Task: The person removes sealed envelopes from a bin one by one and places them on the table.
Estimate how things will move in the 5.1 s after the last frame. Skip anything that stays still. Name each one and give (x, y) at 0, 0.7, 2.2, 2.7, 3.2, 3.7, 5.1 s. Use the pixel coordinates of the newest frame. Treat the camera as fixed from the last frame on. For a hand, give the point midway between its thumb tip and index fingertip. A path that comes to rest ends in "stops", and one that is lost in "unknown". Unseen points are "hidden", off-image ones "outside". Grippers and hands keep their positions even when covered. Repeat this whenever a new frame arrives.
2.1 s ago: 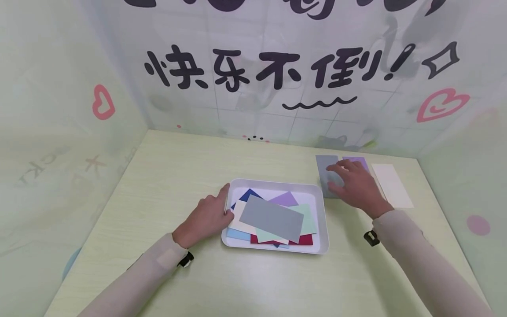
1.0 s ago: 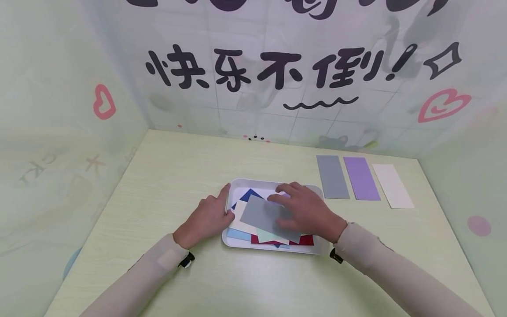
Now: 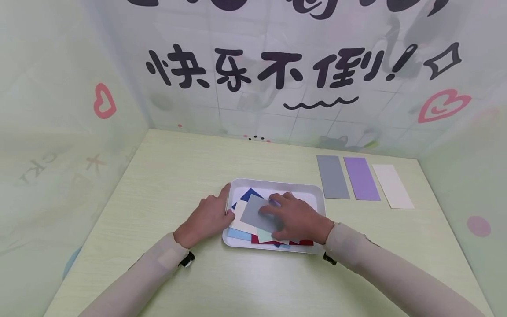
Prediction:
gray envelope: (270, 218) (271, 219) (314, 205) (344, 218) (344, 227) stops
right hand: (259, 223) (260, 223) (305, 209) (331, 211) (333, 222) (330, 227) (301, 208)

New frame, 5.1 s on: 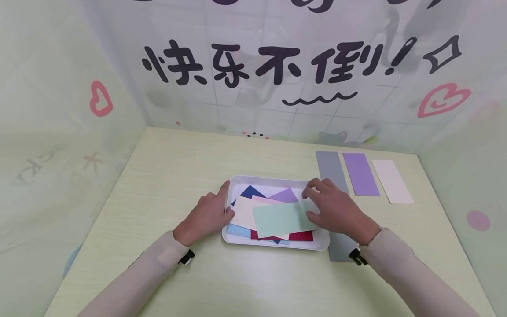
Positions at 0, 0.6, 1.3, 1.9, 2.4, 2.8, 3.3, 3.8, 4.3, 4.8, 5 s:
mint green envelope: (285, 219) (283, 220) (282, 218) (287, 208) (307, 203) (330, 205) (350, 214) (370, 221) (376, 228) stops
right hand: (300, 205) (275, 226) (274, 225) (280, 216) (301, 211) (323, 214) (341, 222) (359, 227) stops

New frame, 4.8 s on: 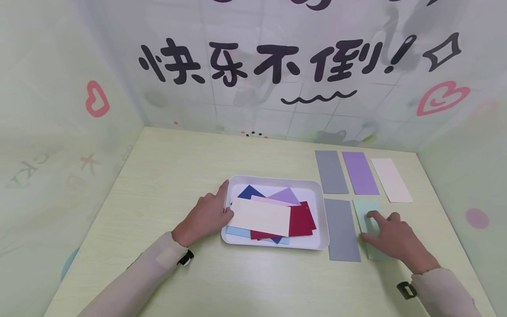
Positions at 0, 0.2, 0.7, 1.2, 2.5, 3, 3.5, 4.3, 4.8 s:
cream envelope: (261, 217) (261, 217) (261, 217) (261, 217) (261, 218) (260, 218) (260, 216) (275, 205) (290, 203)
right hand: (357, 224) (357, 225) (352, 207) (321, 192) (245, 219) (243, 221) (243, 218) (262, 211) (277, 207)

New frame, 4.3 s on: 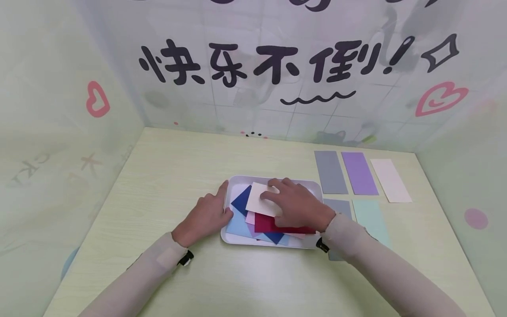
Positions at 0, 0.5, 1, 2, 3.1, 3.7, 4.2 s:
cream envelope: (274, 203) (288, 201) (305, 197) (353, 203) (401, 230) (407, 235) (408, 235)
right hand: (262, 211) (277, 208) (294, 202) (342, 207) (381, 223) (387, 226) (387, 226)

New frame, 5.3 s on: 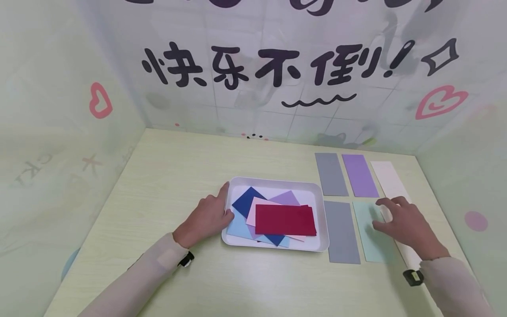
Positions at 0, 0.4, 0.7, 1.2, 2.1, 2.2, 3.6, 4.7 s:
dark red envelope: (285, 220) (285, 220) (285, 220) (285, 220) (285, 220) (285, 220) (290, 220) (289, 208)
left hand: (222, 196) (222, 196) (222, 197) (222, 196) (247, 193) (254, 197) (283, 228) (281, 215)
right hand: (367, 214) (345, 204) (321, 200) (305, 199) stops

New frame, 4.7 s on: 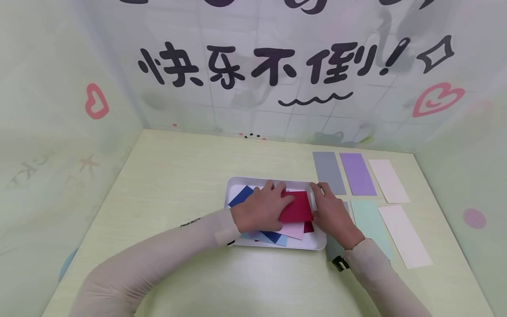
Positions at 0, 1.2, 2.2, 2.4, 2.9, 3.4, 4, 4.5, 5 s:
dark red envelope: (286, 207) (232, 165) (221, 166) (221, 166) (221, 168) (212, 175) stops
left hand: (278, 214) (226, 164) (215, 164) (215, 165) (215, 162) (234, 163) (271, 207) (273, 221) (271, 224)

